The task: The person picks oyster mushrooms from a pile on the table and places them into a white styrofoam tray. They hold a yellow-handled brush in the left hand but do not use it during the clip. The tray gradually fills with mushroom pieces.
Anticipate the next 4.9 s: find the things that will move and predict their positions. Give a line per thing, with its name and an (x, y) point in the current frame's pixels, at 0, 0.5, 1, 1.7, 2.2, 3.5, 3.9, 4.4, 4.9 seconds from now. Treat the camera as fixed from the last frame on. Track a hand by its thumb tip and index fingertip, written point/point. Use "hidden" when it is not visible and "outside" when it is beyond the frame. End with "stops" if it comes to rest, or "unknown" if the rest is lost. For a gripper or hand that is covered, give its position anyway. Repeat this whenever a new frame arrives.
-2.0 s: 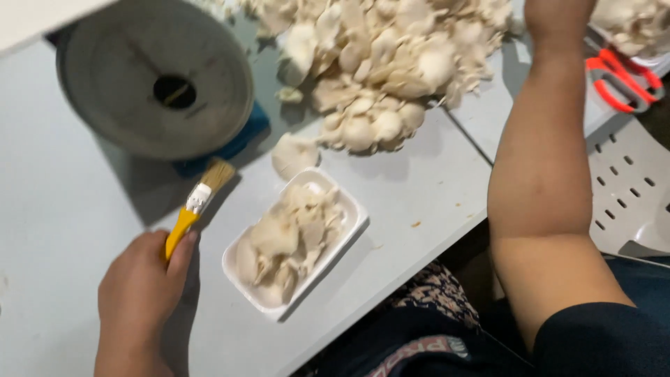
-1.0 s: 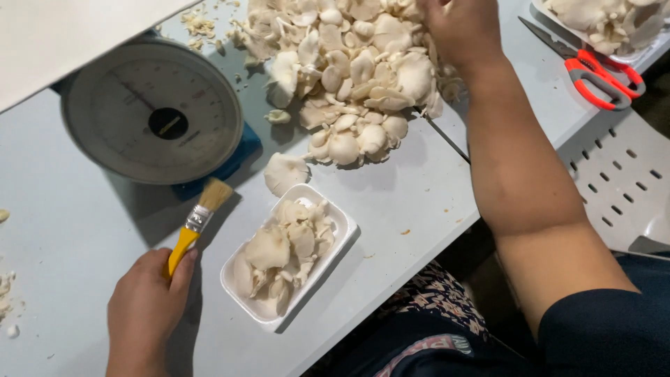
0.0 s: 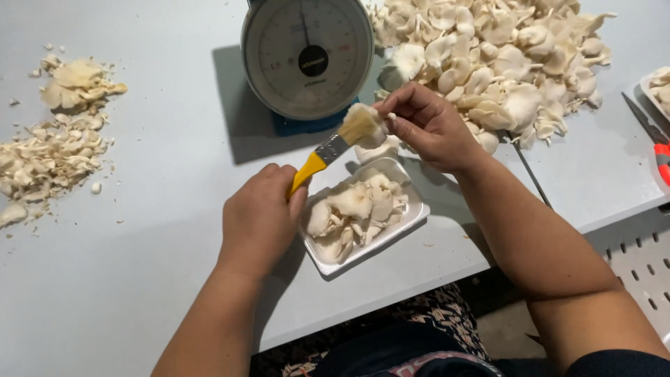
yellow-handled brush: (325, 155) (317, 153) (317, 153) (277, 153) (276, 157) (279, 160) (299, 156) (326, 160) (276, 152)
round white oyster mushroom: (366, 125) (375, 95) (364, 118) (382, 172) (381, 180) stops
small cream oyster mushroom: hidden hidden hidden hidden hidden hidden (463, 75) (365, 130) (404, 208)
left hand: (304, 191)/(294, 187) (296, 189)/(285, 197) (294, 184)/(286, 191) (259, 182)/(255, 190) (260, 185)/(253, 197) (264, 185)/(246, 209) (285, 181)/(272, 195) (293, 189)/(285, 192) (256, 180)/(244, 198)
right hand: (384, 121)/(381, 108) (396, 111)/(402, 99) (390, 122)/(392, 114) (404, 180)/(403, 171) (414, 190)/(412, 174) (574, 74)/(575, 78) (465, 82)/(472, 46) (377, 144)/(364, 122) (413, 204)/(407, 198)

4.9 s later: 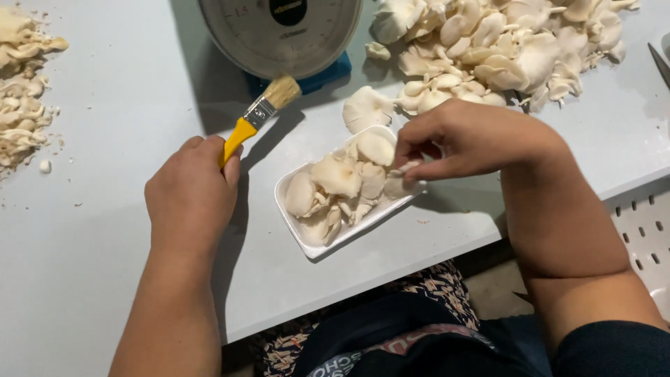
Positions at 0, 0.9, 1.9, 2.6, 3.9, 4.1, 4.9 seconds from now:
yellow-handled brush: (253, 119) (264, 130) (271, 136) (274, 117) (261, 112) (263, 112) (266, 116)
small cream oyster mushroom: (399, 182) (386, 186) stops
small cream oyster mushroom: hidden hidden hidden (380, 101) (336, 220) (341, 217) (342, 223)
left hand: (232, 153)/(220, 173) (241, 161)/(226, 183) (245, 168)/(241, 175) (234, 155)/(230, 160) stops
right hand: (409, 178)/(402, 171) (390, 190)/(362, 152) outside/(506, 10) (397, 111)/(394, 121) (315, 217)/(309, 225) (332, 239)/(325, 227) (313, 235)/(313, 223)

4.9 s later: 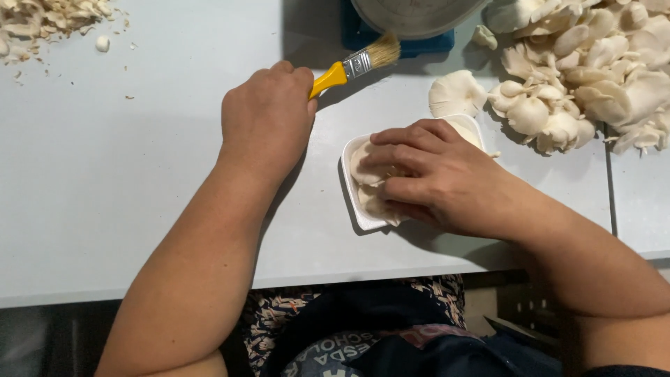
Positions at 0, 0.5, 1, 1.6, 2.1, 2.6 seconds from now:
yellow-handled brush: (349, 68) (347, 72) (333, 76) (336, 83) stops
small cream oyster mushroom: (379, 203) (380, 200) (350, 196) stops
left hand: (306, 99)/(298, 100) (308, 102)/(298, 101) (302, 106)/(283, 113) (308, 106)/(286, 126) (313, 106)/(291, 127) (314, 111)/(295, 114)
right hand: (379, 206)/(381, 193) (397, 227)/(368, 165) (381, 202)/(367, 165) outside outside outside

